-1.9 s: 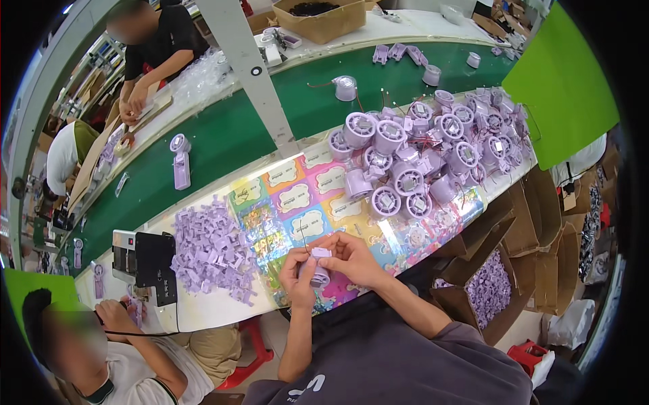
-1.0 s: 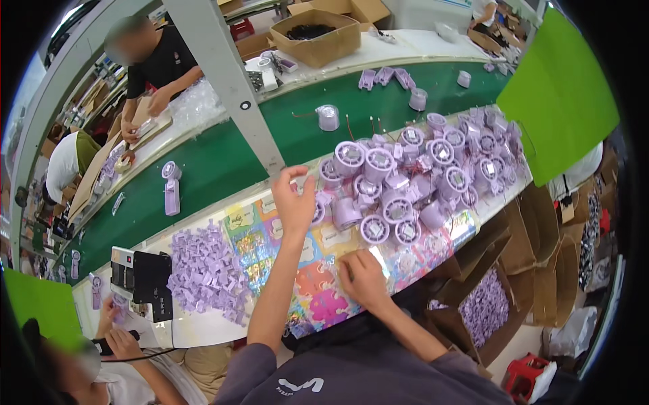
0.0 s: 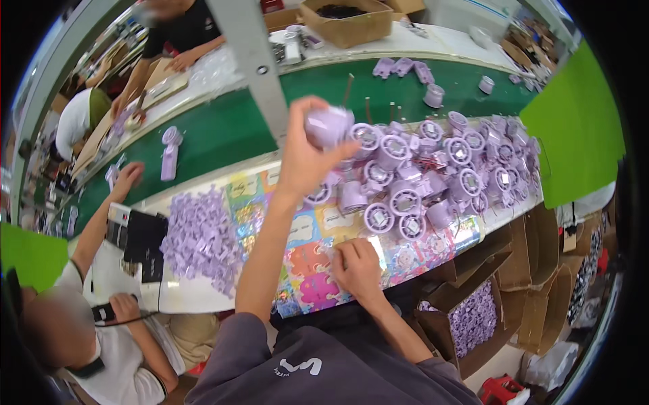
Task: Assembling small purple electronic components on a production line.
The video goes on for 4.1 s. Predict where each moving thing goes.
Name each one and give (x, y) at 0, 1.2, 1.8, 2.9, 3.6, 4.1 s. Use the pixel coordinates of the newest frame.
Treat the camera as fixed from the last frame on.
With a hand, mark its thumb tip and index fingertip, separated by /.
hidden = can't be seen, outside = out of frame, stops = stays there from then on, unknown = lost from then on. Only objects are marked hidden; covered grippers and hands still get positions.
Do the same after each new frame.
purple fan head with wires: (328, 127) (276, 270) (270, 266) (275, 271) (297, 280) (296, 283)
small purple hinge clip: hidden (239, 251) (299, 241) (297, 260) (307, 265) (303, 271)
left hand: (357, 143)/(324, 107) (277, 259)/(273, 247) (274, 260)/(268, 251) (271, 266)/(266, 254) (301, 270)/(299, 260) (292, 273)/(294, 266)
right hand: (339, 254)/(340, 248) (245, 254)/(240, 246) (302, 242)/(294, 233) (305, 261)/(305, 249) (306, 273)/(307, 258) (303, 280)/(302, 262)

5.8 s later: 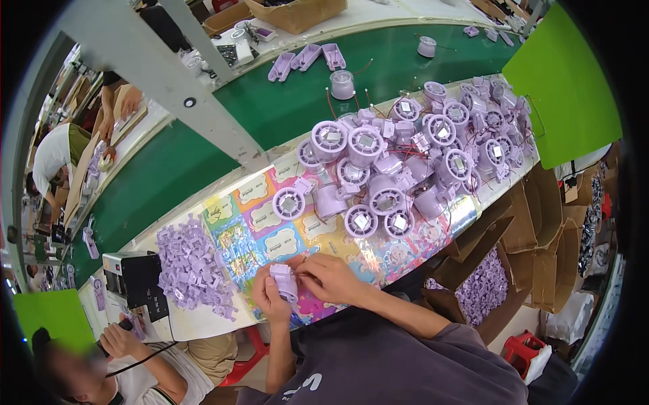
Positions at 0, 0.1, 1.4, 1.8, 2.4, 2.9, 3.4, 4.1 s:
purple fan head with wires: (286, 287) (287, 285) (290, 259) (287, 260) (287, 260) (288, 260) (287, 259) (296, 259)
small purple hinge clip: (280, 270) (281, 271) (291, 239) (286, 237) (287, 235) (287, 236) (286, 236) (296, 237)
left hand: (267, 277)/(279, 271) (270, 278)/(279, 270) (279, 244)/(282, 239) (272, 244)/(280, 241) (275, 245)/(281, 240) (274, 245)/(281, 239) (273, 245)/(279, 240) (284, 242)/(286, 237)
right hand: (304, 277)/(303, 270) (304, 278)/(301, 271) (310, 264)/(304, 244) (307, 266)/(300, 245) (308, 267)/(300, 245) (307, 266)/(300, 245) (308, 265)/(299, 244) (313, 261)/(306, 244)

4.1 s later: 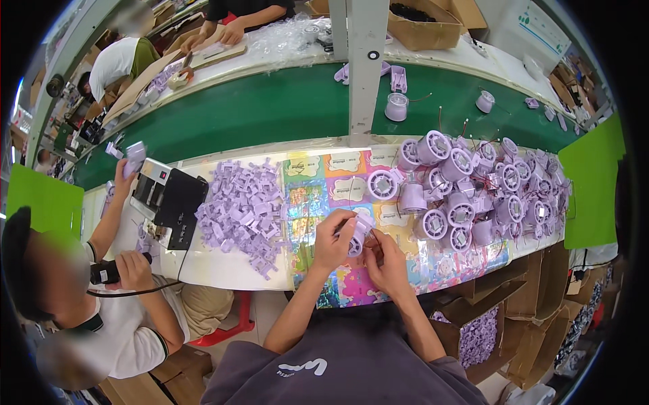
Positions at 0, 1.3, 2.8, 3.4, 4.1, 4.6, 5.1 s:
purple fan head with wires: (355, 241) (353, 263) (372, 265) (388, 265) (395, 262) (392, 253) (384, 248)
purple handle shell: (343, 74) (324, 71) (334, 226) (344, 237) (344, 250) (352, 257) (350, 250)
purple handle shell: hidden (364, 69) (336, 191) stops
purple handle shell: (399, 78) (381, 79) (348, 162) stops
small purple hinge clip: (364, 221) (344, 254) (366, 244) (372, 253) (371, 264) (370, 257) hidden
left hand: (352, 220)/(354, 218) (370, 79)/(351, 71) (313, 202)/(320, 185) (333, 250)/(343, 226) (338, 262)/(346, 232) (358, 279)/(366, 242) (359, 261)/(364, 240)
right hand: (369, 249)/(371, 230) (348, 272)/(360, 236) (370, 267)/(382, 236) (378, 279)/(387, 254) (397, 284)/(379, 267) (400, 277)/(379, 260) (391, 270)/(373, 254)

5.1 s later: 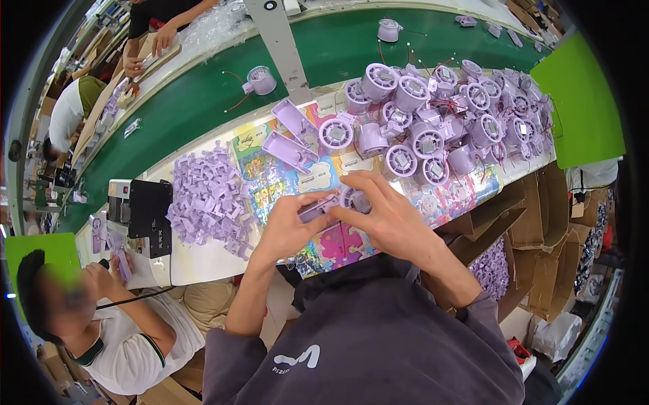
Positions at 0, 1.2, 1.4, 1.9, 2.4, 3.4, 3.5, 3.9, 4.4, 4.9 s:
purple fan head with wires: (355, 199) (187, 87) stops
purple fan head with wires: (261, 81) (261, 81) (250, 79) (195, 170) (232, 251) (300, 238) (305, 239) (317, 241) (335, 207) (368, 203)
purple handle shell: (315, 210) (189, 114) stops
purple handle shell: (289, 151) (289, 151) (289, 151) (289, 151) (289, 151) (289, 151) (289, 151) (289, 151) (289, 151) (297, 175)
small purple hinge clip: hidden hidden hidden hidden hidden (314, 217) (319, 217) (329, 224) (341, 183) (355, 200)
left hand: (330, 219)/(332, 195) (239, 74)/(228, 58) (259, 99)/(247, 80) (206, 188)/(171, 176) (234, 274)/(216, 229) (305, 236)/(292, 219) (307, 221)/(303, 210) (319, 229)/(316, 225) (302, 202)/(296, 173) (295, 194)/(284, 167)
right hand: (366, 221)/(340, 208) (330, 207)/(332, 199) (326, 208)/(330, 200) (318, 211)/(313, 199) (265, 204)/(259, 187) (321, 231)/(310, 208) (322, 230)/(314, 208) (331, 236)/(327, 220) (334, 239)/(337, 188) (355, 221)/(369, 180)

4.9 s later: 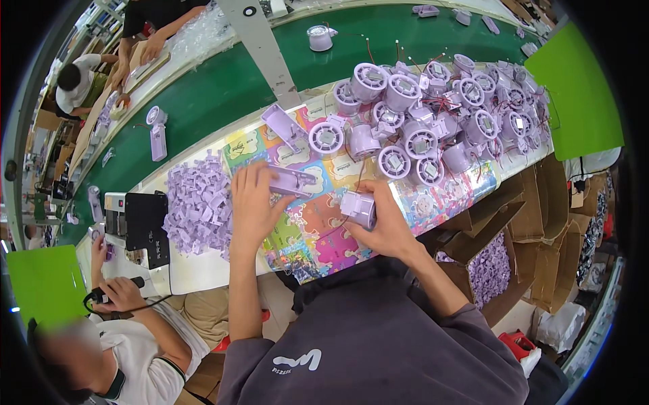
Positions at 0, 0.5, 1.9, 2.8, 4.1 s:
purple fan head with wires: (326, 138) (326, 138) (320, 137) (340, 221) (347, 182)
purple fan head with wires: (360, 209) (347, 196) (203, 91) (173, 93) (173, 93)
purple handle shell: (289, 181) (304, 202) (205, 126) (194, 128) (194, 128)
purple handle shell: (283, 127) (283, 127) (283, 127) (286, 131) (303, 189)
small purple hinge clip: (348, 204) (323, 198) hidden hidden hidden
left hand: (288, 200)/(275, 173) (305, 219)/(301, 182) (207, 107)/(208, 114) (274, 143)/(294, 123) (317, 203)/(314, 180)
right hand: (349, 225)/(361, 183) (344, 210)/(343, 173) (316, 151)/(328, 123) (330, 238)/(328, 212) (343, 206)/(327, 190)

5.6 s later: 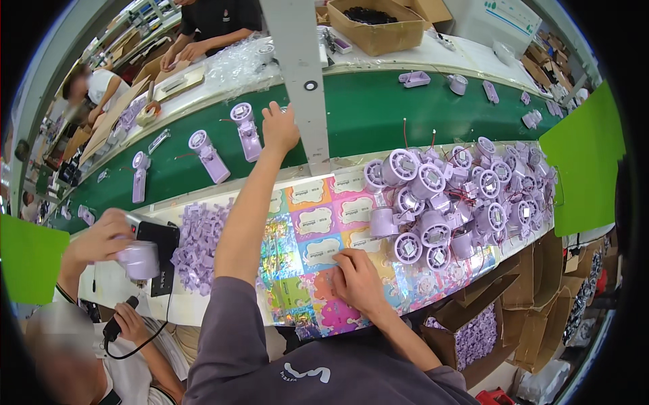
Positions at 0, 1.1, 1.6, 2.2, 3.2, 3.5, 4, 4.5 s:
purple fan head with wires: (285, 114) (315, 235) (314, 236) (312, 237) hidden hidden (323, 232) (308, 247)
purple handheld fan with exposed battery: hidden (208, 223) (243, 257) (471, 274) hidden hidden hidden hidden
left hand: (294, 126)/(292, 110) (336, 239)/(326, 219) (281, 237)/(288, 219) (312, 235)/(299, 213) (306, 230)/(276, 221) (304, 231)/(269, 224) (306, 237)/(289, 220) (310, 240)/(294, 225)
right hand: (338, 272)/(337, 257) (212, 243)/(223, 227) (254, 274)/(242, 242) (480, 299)/(472, 263) (571, 222)/(569, 216) (567, 226)/(565, 222) (561, 262)/(560, 257) (499, 241)/(502, 238)

